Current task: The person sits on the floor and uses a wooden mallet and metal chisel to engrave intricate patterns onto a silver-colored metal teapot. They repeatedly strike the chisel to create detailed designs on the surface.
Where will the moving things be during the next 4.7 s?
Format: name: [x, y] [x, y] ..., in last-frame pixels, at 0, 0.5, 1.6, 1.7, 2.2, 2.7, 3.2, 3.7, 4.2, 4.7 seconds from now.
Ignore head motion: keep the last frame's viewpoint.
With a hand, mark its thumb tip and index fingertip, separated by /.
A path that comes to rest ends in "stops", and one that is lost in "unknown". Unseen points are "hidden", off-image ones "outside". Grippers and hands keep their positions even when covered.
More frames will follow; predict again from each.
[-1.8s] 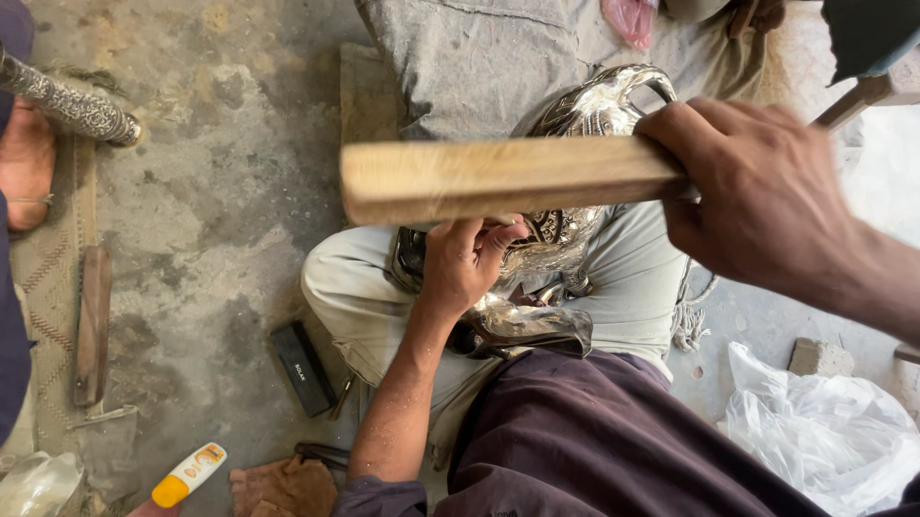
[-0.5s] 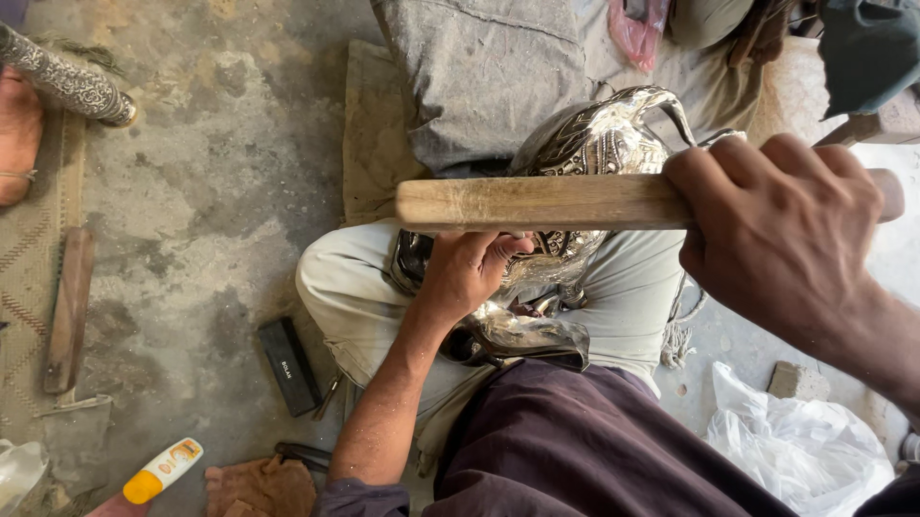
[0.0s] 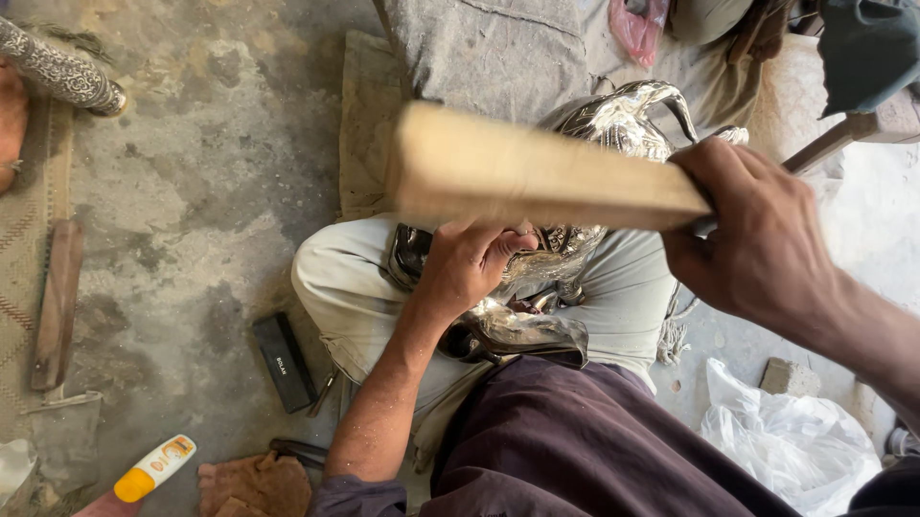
wooden mallet stick: [575, 182] [604, 196] [614, 192] [568, 198] [561, 170] [600, 186] [572, 169] [578, 127] [558, 172] [796, 143]
small metal chisel: [522, 228] [523, 231] [522, 228] [522, 227] [519, 221] [526, 226] [525, 222] [525, 219] [520, 225] [406, 229]
left hand: [530, 241]/[528, 226] [533, 245]/[531, 218] [533, 236]/[529, 221] [535, 237]/[529, 219] [535, 238]/[527, 222] [535, 239]/[527, 220] [536, 240]/[531, 221] [539, 235]/[530, 211] [534, 239]/[529, 224] [426, 233]/[413, 221]
right hand: [692, 204]/[687, 174] [689, 197]/[689, 180] [717, 193]/[712, 161] [716, 197]/[706, 164] [665, 192]/[677, 164] [695, 190]/[699, 172] [699, 190]/[699, 166] [674, 188]/[696, 148] [694, 182]/[691, 154] [720, 216]/[754, 213]

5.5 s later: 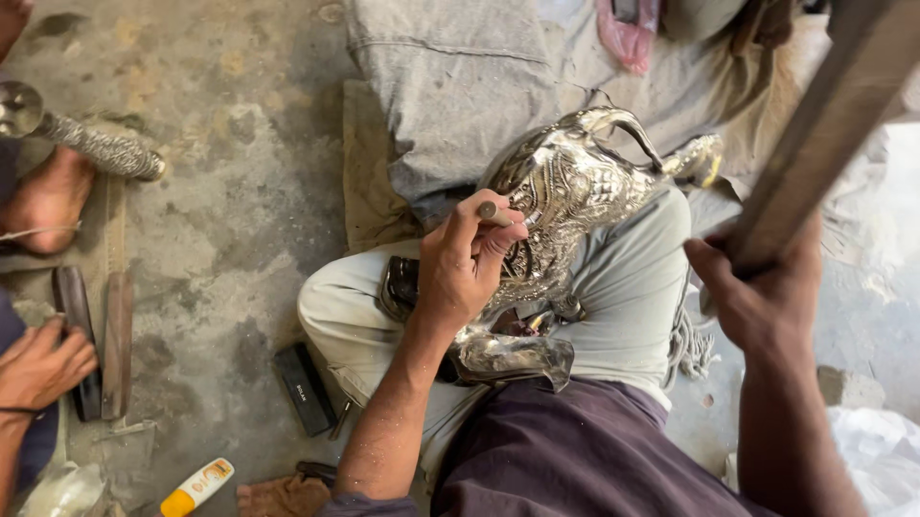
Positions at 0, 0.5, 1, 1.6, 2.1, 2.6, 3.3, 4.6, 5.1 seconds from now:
wooden mallet stick: [812, 144] [617, 134] [602, 144] [572, 152] [684, 138] [585, 173] [579, 176] [701, 189] [649, 252]
small metal chisel: [496, 215] [528, 200] [525, 195] [518, 195] [514, 193] [512, 198] [508, 205] hidden [491, 239]
left hand: [519, 221]/[505, 191] [550, 215]/[538, 199] [537, 205]/[527, 180] [528, 199]/[519, 177] [533, 209]/[519, 188] [538, 213]/[522, 198] [516, 208]/[516, 180] [502, 218]/[538, 210] [493, 235]/[503, 217]
right hand: [699, 244]/[751, 207] [692, 171]/[694, 147] [691, 141]/[693, 116] [669, 156]/[664, 132] [664, 177]/[666, 137] [681, 181]/[674, 131] [668, 192]/[669, 183] [680, 217]/[691, 213] [684, 285]/[696, 263]

